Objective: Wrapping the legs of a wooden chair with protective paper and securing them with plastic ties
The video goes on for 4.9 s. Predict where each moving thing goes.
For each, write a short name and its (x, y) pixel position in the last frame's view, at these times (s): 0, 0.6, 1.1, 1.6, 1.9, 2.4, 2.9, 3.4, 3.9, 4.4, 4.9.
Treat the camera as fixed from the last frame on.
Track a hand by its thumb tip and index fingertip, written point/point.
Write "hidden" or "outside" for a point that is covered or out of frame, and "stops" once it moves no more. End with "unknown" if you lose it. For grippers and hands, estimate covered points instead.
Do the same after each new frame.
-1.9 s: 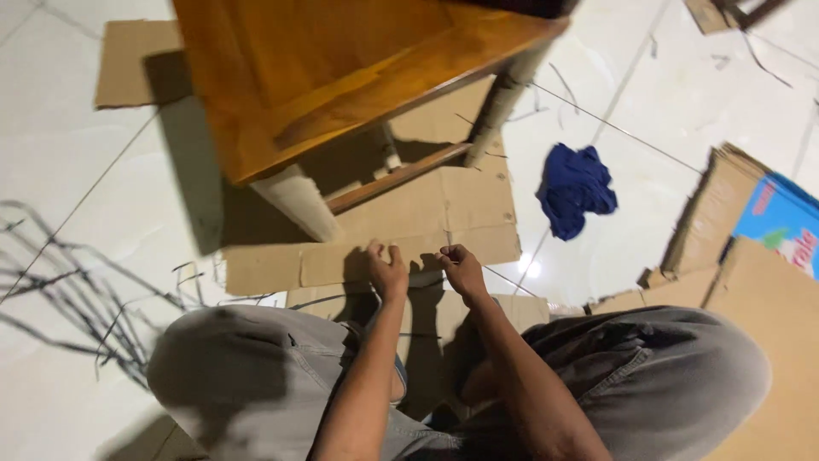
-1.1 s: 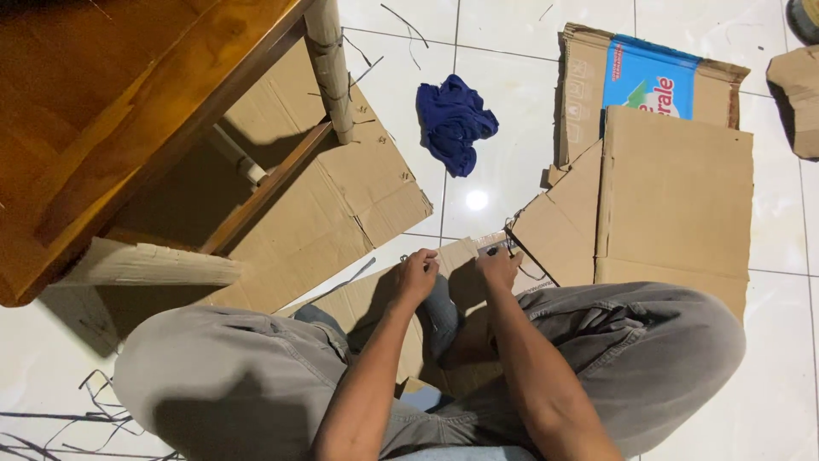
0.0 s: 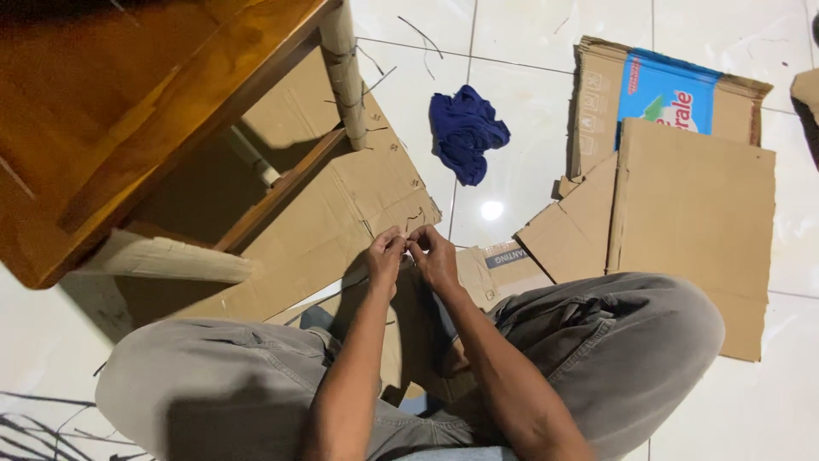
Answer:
short black plastic tie: (409, 227) (339, 236) (280, 267) (293, 275) (262, 240) (190, 212) (200, 226) (181, 242) (175, 246) (166, 251) (176, 247)
left hand: (403, 235)/(399, 228) (309, 226)/(303, 224) (272, 258)/(270, 259) (199, 257)/(148, 272) (212, 211)/(215, 230) (227, 228)/(231, 228) (227, 226)/(223, 230) (213, 232)/(205, 240) (146, 227)/(161, 219) (129, 217)/(147, 205) (168, 249)/(165, 257)
right hand: (407, 246)/(411, 240) (382, 244)/(384, 246) (308, 242)/(305, 244) (276, 225)/(282, 236) (208, 187)/(218, 188) (189, 211)/(199, 222) (131, 247)/(167, 238) (148, 247)/(189, 235) (139, 254)/(176, 233) (137, 256)/(176, 236) (143, 251)/(183, 228)

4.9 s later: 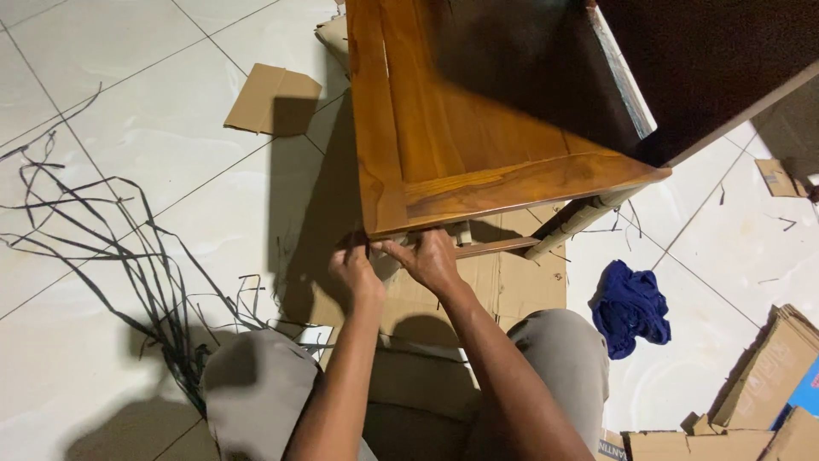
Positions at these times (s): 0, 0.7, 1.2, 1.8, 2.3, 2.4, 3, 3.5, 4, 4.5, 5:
short black plastic tie: (375, 248) (387, 249) (391, 243) (388, 258) (387, 257) (385, 254) (379, 253) (384, 258) stops
left hand: (355, 241)/(346, 244) (373, 246)/(372, 247) (381, 245)/(382, 248) (385, 258)/(386, 258) (384, 262)/(385, 257) (381, 267)/(383, 259) (370, 266)/(372, 260) (378, 267)/(378, 264) (377, 248)/(378, 251) (380, 247)/(382, 252) (385, 246)/(384, 250)
right hand: (379, 246)/(407, 245) (397, 250)/(408, 242) (400, 242)/(411, 241) (386, 275)/(386, 279) (394, 267)/(393, 268) (391, 255)/(392, 258) (384, 255)/(385, 264) (387, 266)/(386, 253) (384, 268)/(383, 256) (387, 273)/(381, 253) (388, 264)/(387, 261)

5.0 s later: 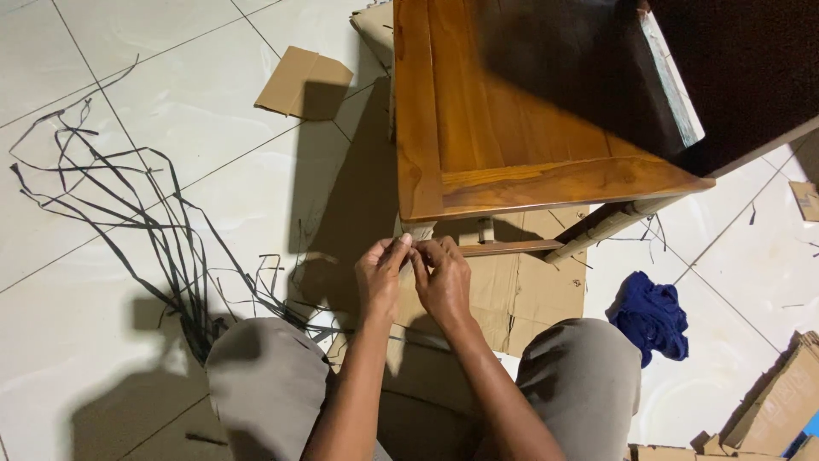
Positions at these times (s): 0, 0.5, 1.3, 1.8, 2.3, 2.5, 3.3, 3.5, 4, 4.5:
short black plastic tie: (412, 245) (412, 240) (416, 237) (414, 236) (410, 231) (411, 230) (410, 229) stops
left hand: (409, 236)/(408, 240) (405, 233)/(405, 236) (414, 249)/(414, 234) (404, 244)/(404, 243) (394, 225)/(390, 228) (394, 225)/(391, 221) (391, 239)/(393, 239) (391, 239)/(395, 239) (399, 241)/(403, 243) (389, 233)/(397, 233)
right hand: (412, 254)/(411, 251) (411, 246)/(415, 252) (415, 245)/(413, 247) (417, 245)/(420, 241) (417, 244)/(419, 245) (415, 246)/(416, 248) (425, 242)/(423, 246) (423, 243)/(419, 244) (409, 240)/(405, 229) (408, 237)/(403, 234)

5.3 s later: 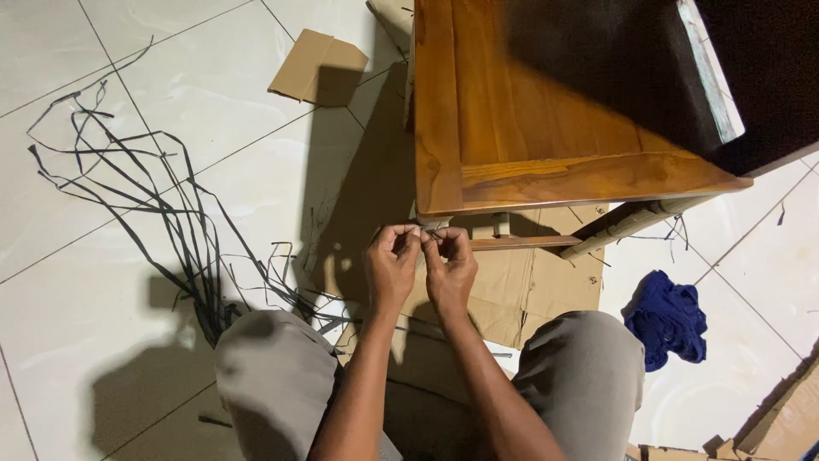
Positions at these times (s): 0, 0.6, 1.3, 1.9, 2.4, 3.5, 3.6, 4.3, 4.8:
short black plastic tie: (424, 229) (421, 227) (421, 226) (419, 227) (420, 234) (421, 238) (421, 238) (415, 242) (414, 214)
left hand: (418, 235)/(419, 233) (417, 235)/(419, 232) (414, 234)/(417, 231) (416, 235)/(417, 231) (406, 233)/(407, 233) (417, 239)/(418, 238) (416, 237)/(417, 236) (411, 239)/(412, 234) (406, 256)/(406, 253)
right hand: (426, 235)/(432, 239) (423, 235)/(420, 230) (424, 236)/(424, 232) (420, 240)/(422, 233) (426, 241)/(430, 237) (416, 257)/(417, 253) (417, 257)/(416, 253) (411, 268)/(406, 273) (412, 285)/(408, 289)

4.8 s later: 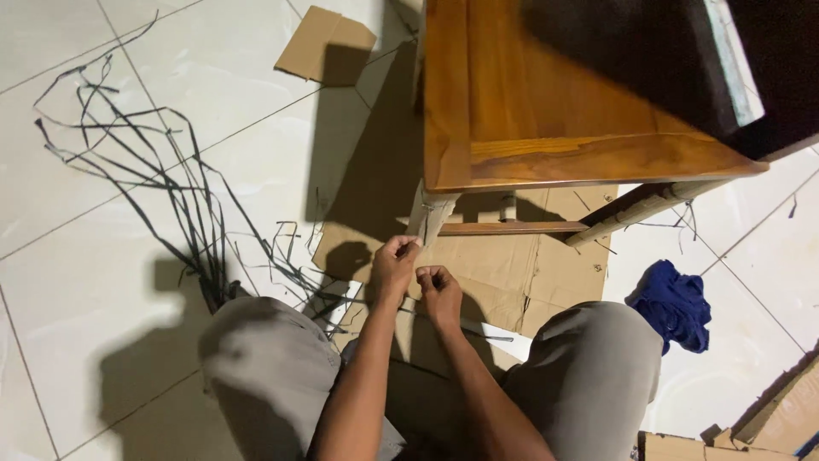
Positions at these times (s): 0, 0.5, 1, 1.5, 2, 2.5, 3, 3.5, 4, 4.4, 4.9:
short black plastic tie: hidden hidden hidden hidden (331, 293) (346, 297) (395, 271) (391, 282) (382, 276) (424, 275) (443, 281)
left hand: (417, 244)/(417, 242) (378, 287)/(373, 281) (330, 296)/(321, 289) (314, 298)/(314, 292) (323, 303)/(320, 299) (320, 283)/(315, 284) (323, 282)/(316, 283) (385, 289)/(386, 296) (405, 284)/(409, 299) (440, 289)/(441, 287) (451, 273)/(450, 272)
right hand: (422, 273)/(418, 278) (406, 311)/(407, 303) (384, 320)/(385, 312) (383, 321)/(386, 315) (379, 322)/(379, 317) (384, 308)/(390, 307) (423, 282)/(424, 292) (410, 298)/(407, 302) (425, 316)/(428, 325) (437, 314)/(435, 321) (448, 325)/(448, 320)

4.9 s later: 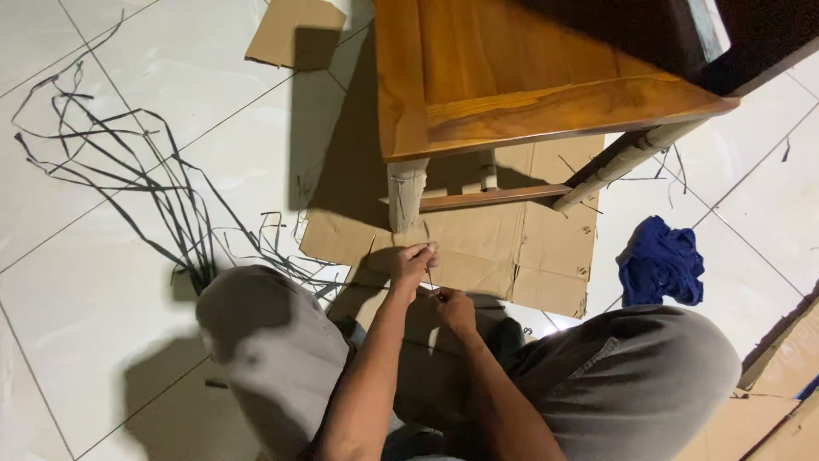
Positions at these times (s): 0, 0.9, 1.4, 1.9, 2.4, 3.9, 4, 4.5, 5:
short black plastic tie: (427, 256) (450, 244) (440, 213) (438, 213) (445, 217) (417, 211) (418, 212) (439, 190) (424, 205)
left hand: (434, 247)/(434, 247) (427, 232)/(429, 226) (420, 193)/(406, 191) (401, 187)/(406, 190) (399, 140)/(406, 162) (416, 204)/(417, 202) (417, 202)/(417, 200) (420, 195)/(416, 195) (426, 193)/(419, 196)
right hand: (436, 299)/(437, 294) (461, 214)/(462, 221) (433, 174)/(431, 182) (441, 175)/(440, 181) (440, 178)/(438, 182) (420, 213)/(420, 219) (424, 213)/(422, 219) (455, 201)/(456, 205) (424, 213)/(422, 215)

